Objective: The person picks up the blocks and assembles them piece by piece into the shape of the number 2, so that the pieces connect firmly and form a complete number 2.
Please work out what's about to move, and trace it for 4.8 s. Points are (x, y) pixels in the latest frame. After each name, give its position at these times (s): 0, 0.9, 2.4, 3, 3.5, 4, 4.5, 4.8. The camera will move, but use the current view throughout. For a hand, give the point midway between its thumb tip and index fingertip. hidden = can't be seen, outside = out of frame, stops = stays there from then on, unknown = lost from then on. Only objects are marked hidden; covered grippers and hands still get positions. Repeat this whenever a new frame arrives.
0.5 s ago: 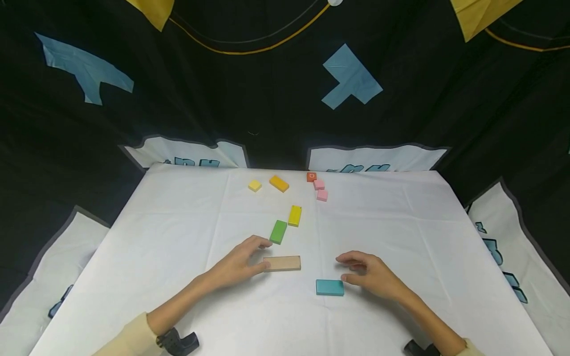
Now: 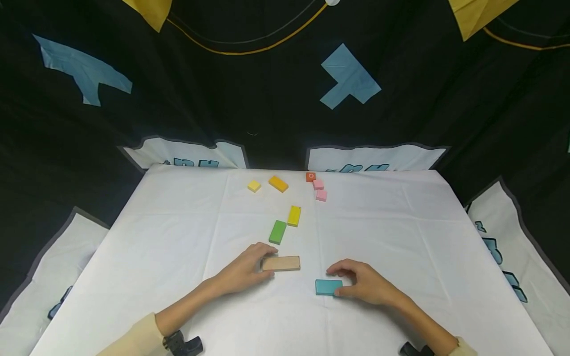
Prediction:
teal rectangular block: (329, 287) (329, 286) (322, 263) stops
left hand: (269, 261) (276, 261) (278, 261) (278, 261) (278, 261) (277, 257) (266, 231) (268, 229)
right hand: (324, 281) (321, 287) (310, 265) (303, 264) stops

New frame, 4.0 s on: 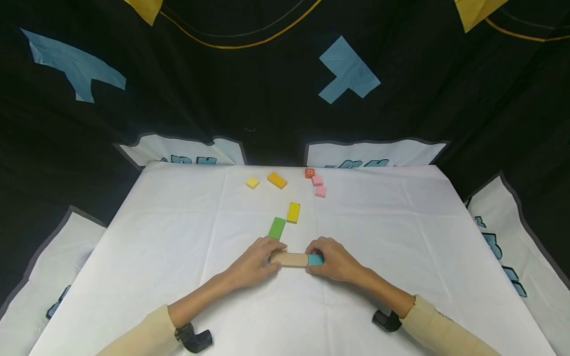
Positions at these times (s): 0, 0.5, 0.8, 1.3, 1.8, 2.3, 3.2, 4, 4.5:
green rectangular block: (277, 228) (277, 228) (277, 228) (277, 229) (278, 232) (280, 236) stops
left hand: (276, 254) (265, 229) (267, 227) (268, 227) (269, 229) (271, 234) stops

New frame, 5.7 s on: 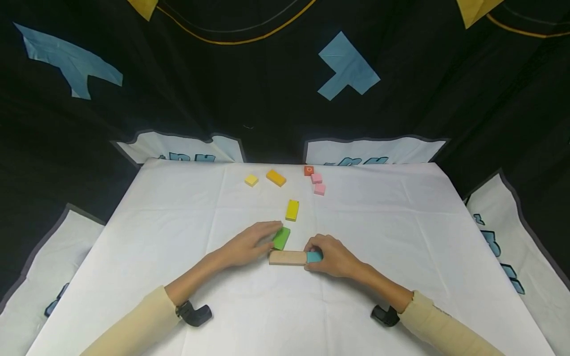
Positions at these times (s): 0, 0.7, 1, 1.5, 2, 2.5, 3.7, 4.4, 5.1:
left hand: (272, 234) (274, 249) stops
right hand: (298, 260) (298, 260) (298, 260) (298, 259) (296, 239) (293, 213) (288, 212) (286, 215) (286, 217)

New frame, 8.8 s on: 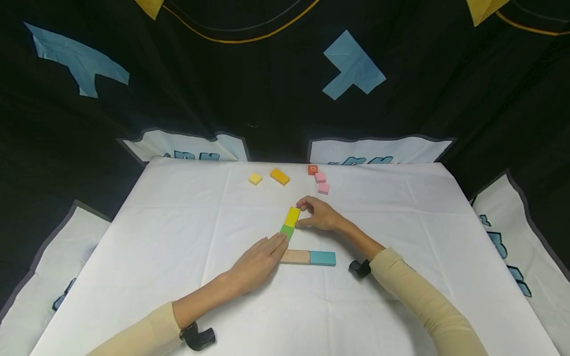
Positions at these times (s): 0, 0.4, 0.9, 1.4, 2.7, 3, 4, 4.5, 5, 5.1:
small pink square block: (323, 188) (323, 188) (323, 188) (323, 188) (311, 195) (305, 198) (299, 200) stops
right hand: (289, 215) (291, 212) (305, 196) (317, 188) (303, 193) (298, 197) (291, 200) stops

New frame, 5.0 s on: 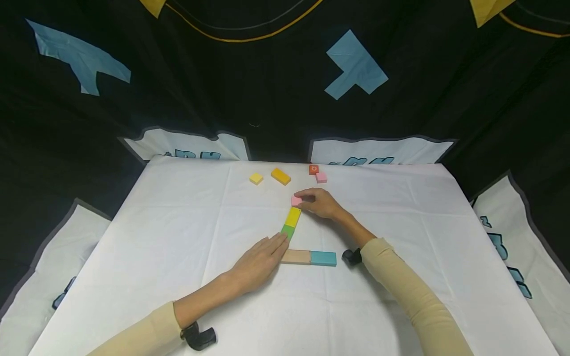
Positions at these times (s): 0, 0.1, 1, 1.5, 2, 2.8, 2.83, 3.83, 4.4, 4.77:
small pink square block: (322, 177) (322, 177) (322, 177) (322, 177) (322, 177) (322, 177) (322, 177) (320, 179) (313, 184) (305, 187)
right hand: (289, 200) (289, 200) (290, 201) (290, 201) (290, 201) (306, 182) (307, 180) (313, 177) (306, 184) (299, 187)

